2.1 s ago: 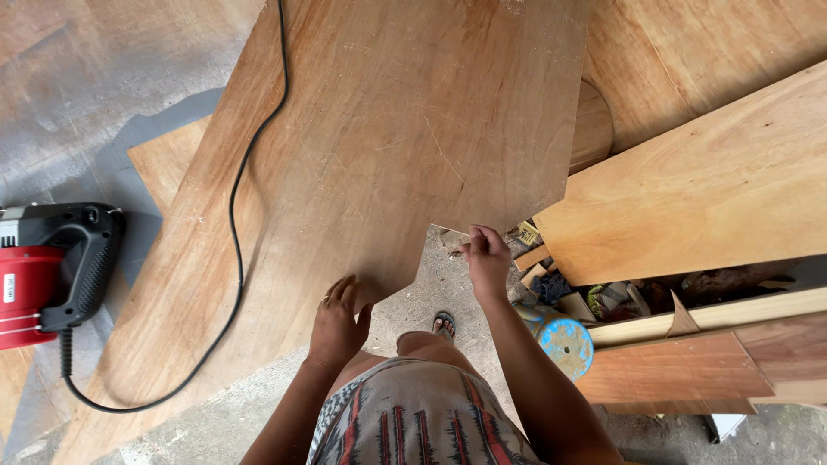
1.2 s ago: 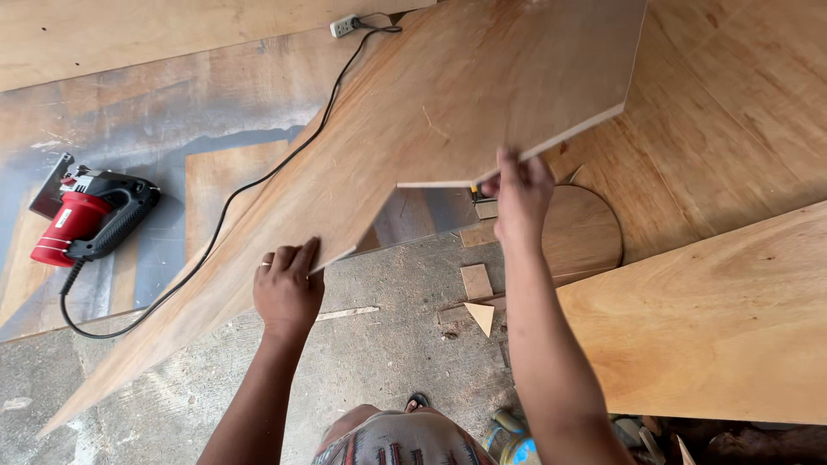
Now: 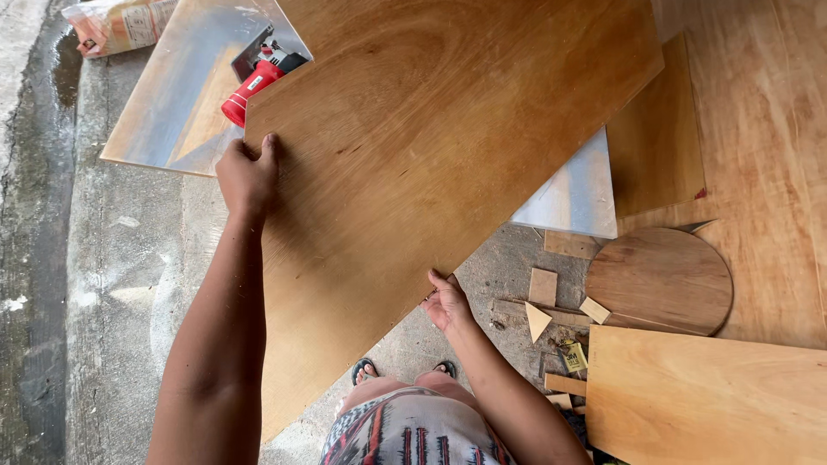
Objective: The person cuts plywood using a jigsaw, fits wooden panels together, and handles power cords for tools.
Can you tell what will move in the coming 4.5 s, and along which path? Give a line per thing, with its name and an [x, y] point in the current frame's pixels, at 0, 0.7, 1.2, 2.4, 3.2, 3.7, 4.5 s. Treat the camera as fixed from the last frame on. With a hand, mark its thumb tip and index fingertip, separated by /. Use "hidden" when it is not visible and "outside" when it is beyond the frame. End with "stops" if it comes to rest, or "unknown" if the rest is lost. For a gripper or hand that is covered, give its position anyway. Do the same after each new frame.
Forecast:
large notched plywood panel: [433, 129] [451, 134] [486, 51] outside outside outside outside
left hand: [275, 136]/[260, 154] [274, 155]/[264, 182] [276, 101]/[267, 131] outside outside outside outside
right hand: [426, 265]/[434, 264] [449, 275]/[450, 267] [465, 246]/[461, 233] [325, 48]/[342, 43] outside outside outside

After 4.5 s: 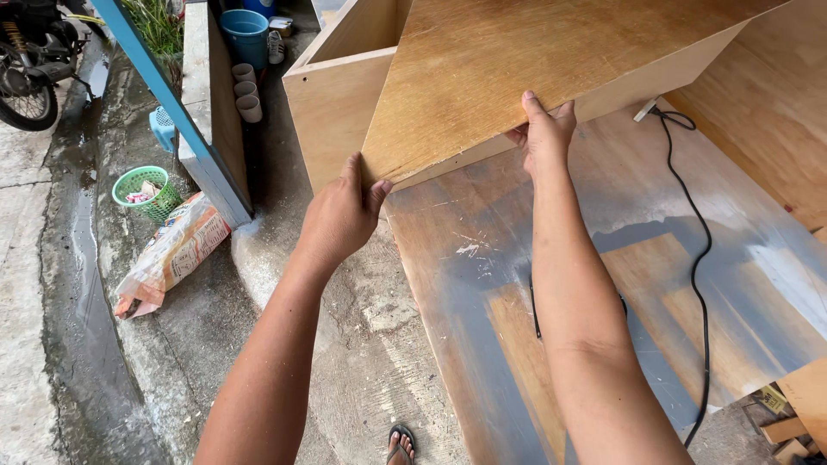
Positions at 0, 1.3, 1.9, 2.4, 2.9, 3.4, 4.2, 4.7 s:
large notched plywood panel: [543, 32] outside outside outside outside outside outside outside
left hand: [388, 188]/[359, 165] [325, 36]/[355, 38] [322, 51]/[357, 32] outside outside outside outside outside
right hand: [528, 85]/[563, 80] [473, 37]/[525, 39] [470, 42]/[491, 42] [353, 65]/[395, 69] [336, 62]/[365, 63] [333, 64]/[350, 60] [299, 82]/[313, 92] [295, 86]/[306, 105]

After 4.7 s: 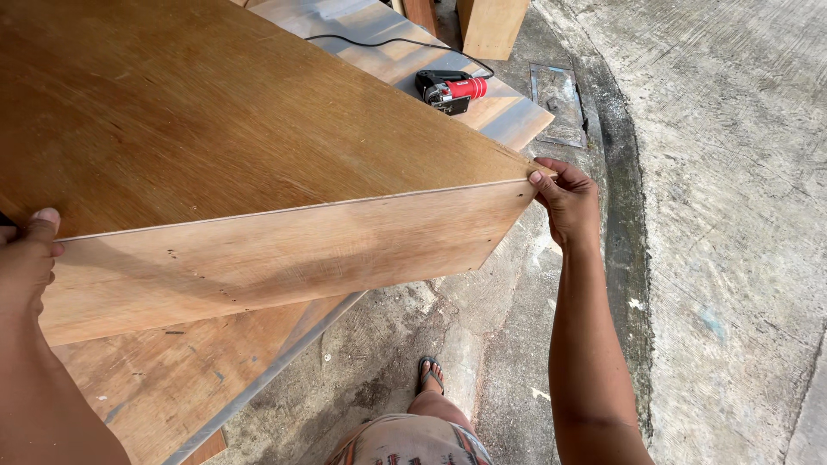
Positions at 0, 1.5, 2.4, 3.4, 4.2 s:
large notched plywood panel: [168, 103] [119, 124] [123, 118] [114, 104] [114, 112]
left hand: [53, 201]/[46, 233] [87, 238]/[71, 260] [73, 229]/[29, 219] [53, 224]/[31, 216] [60, 228]/[36, 215]
right hand: [534, 180]/[540, 167] [537, 173]/[541, 161] [534, 167]/[534, 165] [550, 172]/[547, 161] [551, 173]/[549, 163]

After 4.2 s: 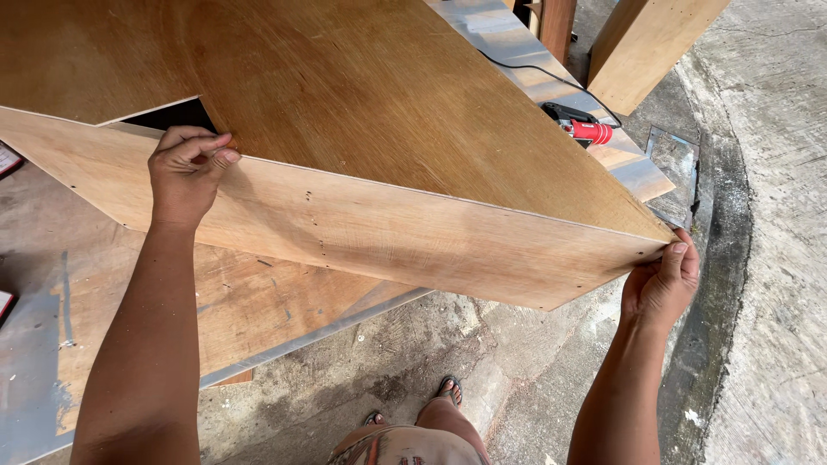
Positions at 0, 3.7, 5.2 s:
large notched plywood panel: [323, 71] [202, 28] [183, 27]
left hand: [244, 151]/[234, 135] outside outside
right hand: [685, 246]/[684, 236] [506, 224]/[500, 231] [102, 133]/[110, 122]

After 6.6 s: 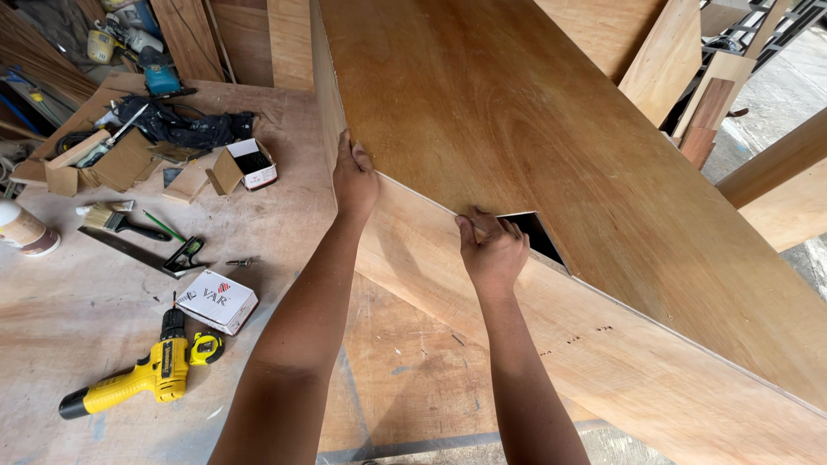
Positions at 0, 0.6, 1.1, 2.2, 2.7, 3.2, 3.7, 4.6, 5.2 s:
large notched plywood panel: [556, 155] [567, 161] [633, 184] [775, 300] [683, 262] [664, 261] [752, 291] outside hidden
left hand: [358, 139]/[343, 122] [356, 140]/[355, 121] [518, 250]/[529, 239] outside outside outside outside outside outside
right hand: [460, 226]/[473, 219] [464, 234]/[474, 221] [711, 384]/[712, 374] outside outside outside outside outside outside

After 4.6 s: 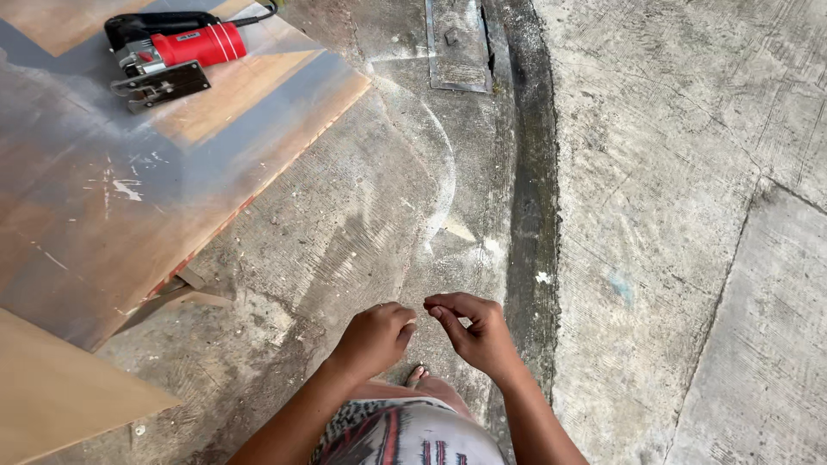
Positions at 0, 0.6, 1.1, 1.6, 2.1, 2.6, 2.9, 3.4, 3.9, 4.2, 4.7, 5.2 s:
small triangular plywood offcut: hidden hidden [149, 17] [149, 17] [149, 17] [149, 17] [149, 17] [149, 17] outside outside outside outside
left hand: [416, 334]/[419, 322] [467, 136]/[465, 139] [453, 9]/[458, 14] outside outside outside outside outside outside outside outside outside
right hand: [434, 315]/[424, 310] [478, 102]/[463, 86] [478, 19]/[471, 26] outside outside outside outside [133, 8]/[132, 17] outside outside outside outside

